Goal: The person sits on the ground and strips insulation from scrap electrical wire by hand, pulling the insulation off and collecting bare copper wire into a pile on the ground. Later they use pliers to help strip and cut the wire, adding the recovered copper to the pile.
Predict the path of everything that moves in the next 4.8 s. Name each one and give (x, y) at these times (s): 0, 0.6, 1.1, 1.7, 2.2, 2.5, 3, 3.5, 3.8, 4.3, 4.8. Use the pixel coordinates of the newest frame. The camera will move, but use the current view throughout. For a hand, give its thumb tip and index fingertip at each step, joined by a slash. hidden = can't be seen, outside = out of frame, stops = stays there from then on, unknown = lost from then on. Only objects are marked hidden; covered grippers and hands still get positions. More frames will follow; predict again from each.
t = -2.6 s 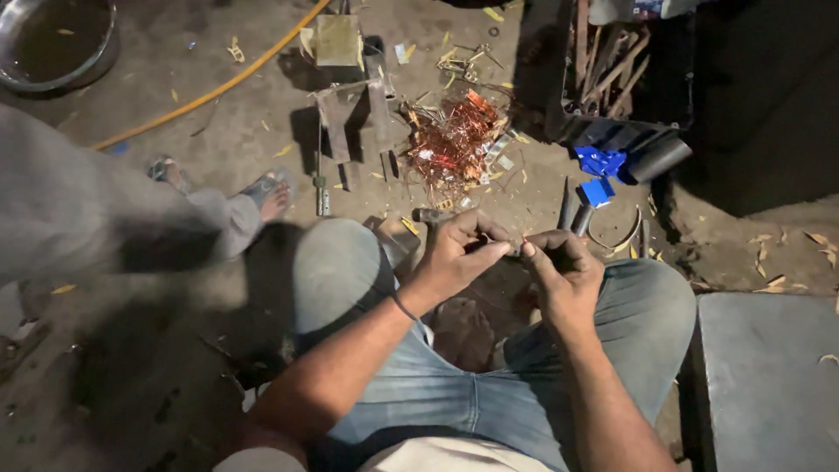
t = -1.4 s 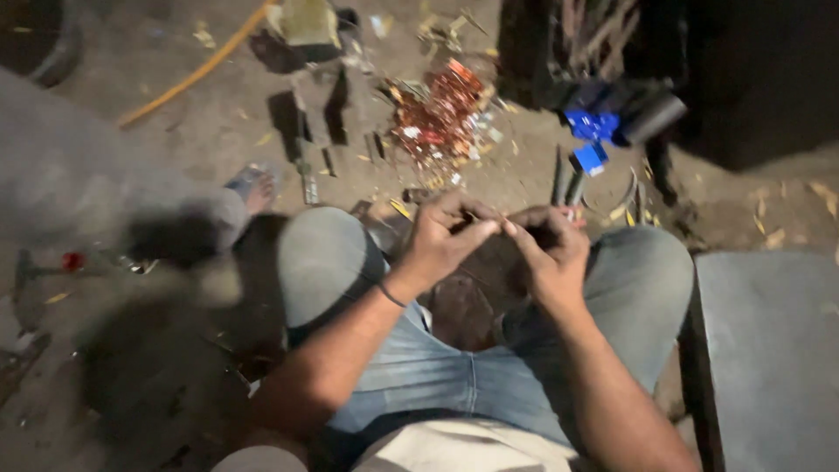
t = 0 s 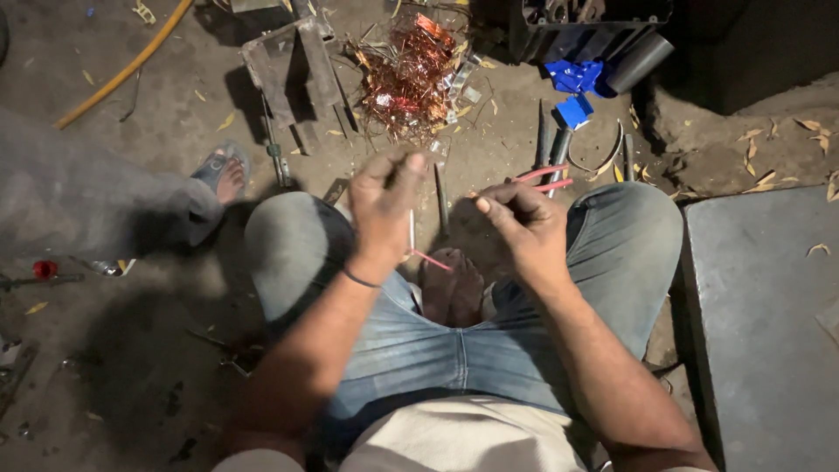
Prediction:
red insulated copper wire: (427, 258) (476, 223) (452, 321) (444, 215) (467, 193) (423, 313) (441, 280) (466, 310) (429, 311) (549, 304) (583, 308)
left hand: (430, 167)/(433, 166) (470, 186)/(470, 187) (458, 197)/(456, 191) (400, 153)/(398, 154) (453, 177)/(453, 174) (424, 157)/(423, 153) (461, 164)/(464, 163) (465, 182)/(464, 181) (461, 183)/(464, 184) (443, 168)/(451, 166) (432, 155)/(439, 142)
right hand: (482, 201)/(483, 202) (483, 198)/(485, 179) (473, 209)/(478, 205) (419, 241)/(412, 248) (466, 198)/(472, 192) (465, 209)/(458, 214) (492, 179)/(482, 186) (470, 197)/(471, 194) (465, 197)/(471, 198) (469, 200)/(462, 209) (485, 187)/(474, 180)

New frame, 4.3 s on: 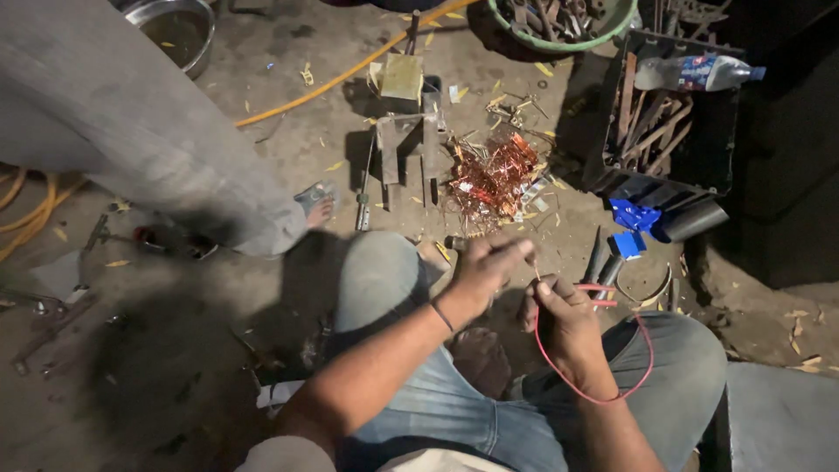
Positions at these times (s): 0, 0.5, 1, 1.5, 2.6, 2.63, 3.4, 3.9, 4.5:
red insulated copper wire: (596, 400) (630, 412) (609, 441) (605, 431) (589, 386) (587, 385) (544, 381) (515, 345) (530, 367)
left hand: (527, 253)/(534, 253) (521, 240)/(530, 232) (526, 263)/(534, 255) (533, 267)/(537, 255) (549, 256)/(546, 252) (547, 256)/(544, 253) (517, 274)/(516, 262) (519, 270)/(522, 264) (546, 268)/(543, 257)
right hand: (543, 285)/(533, 291) (560, 278)/(551, 270) (554, 287)/(553, 286) (555, 286)/(560, 285) (566, 270)/(569, 269) (565, 270)/(568, 269) (532, 283)/(536, 279) (541, 280)/(541, 277) (555, 275)/(557, 281)

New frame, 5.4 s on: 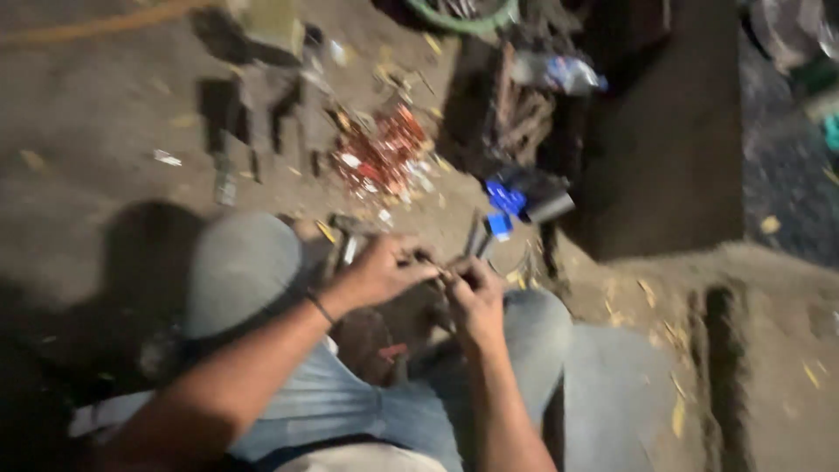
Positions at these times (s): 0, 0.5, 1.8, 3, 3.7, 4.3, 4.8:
red insulated copper wire: (393, 351) (429, 319) (427, 264) (428, 263) (424, 270) (434, 274) (439, 275)
left hand: (437, 270)/(438, 263) (442, 258)/(441, 245) (424, 262)/(420, 264) (428, 255)/(424, 268) (428, 256)/(417, 253) (432, 252)/(424, 250) (435, 245)/(432, 256)
right hand: (450, 278)/(450, 281) (455, 264)/(457, 263) (434, 266)/(442, 265) (437, 265)/(437, 263) (440, 258)/(442, 251) (442, 257)/(445, 254) (453, 266)/(455, 262)

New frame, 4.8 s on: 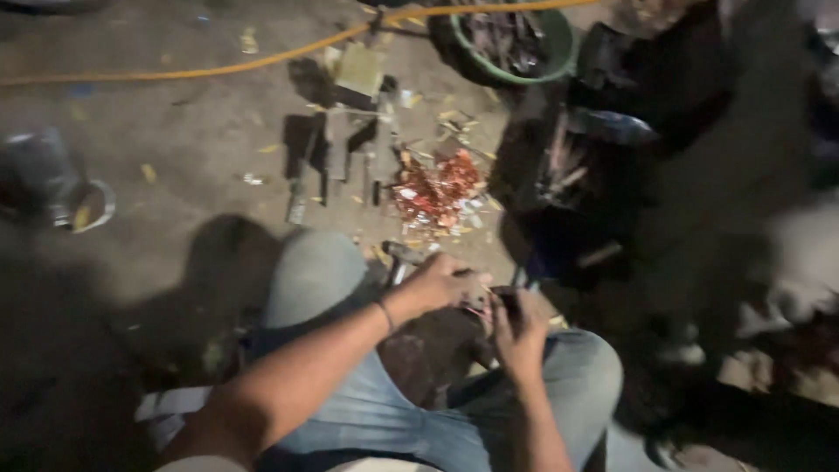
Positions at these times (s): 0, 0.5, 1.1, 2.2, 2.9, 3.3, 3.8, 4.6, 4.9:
red insulated copper wire: (482, 308) (472, 306) (470, 311) (473, 313) (474, 320) (474, 306) (468, 304) (488, 292) (490, 291)
left hand: (482, 280)/(477, 290) (474, 276)/(464, 288) (473, 284)/(464, 294) (471, 285)/(468, 289) (474, 290)/(473, 297) (473, 294)/(477, 285) (463, 296)/(465, 288) (468, 288)/(475, 285) (469, 288)/(475, 280)

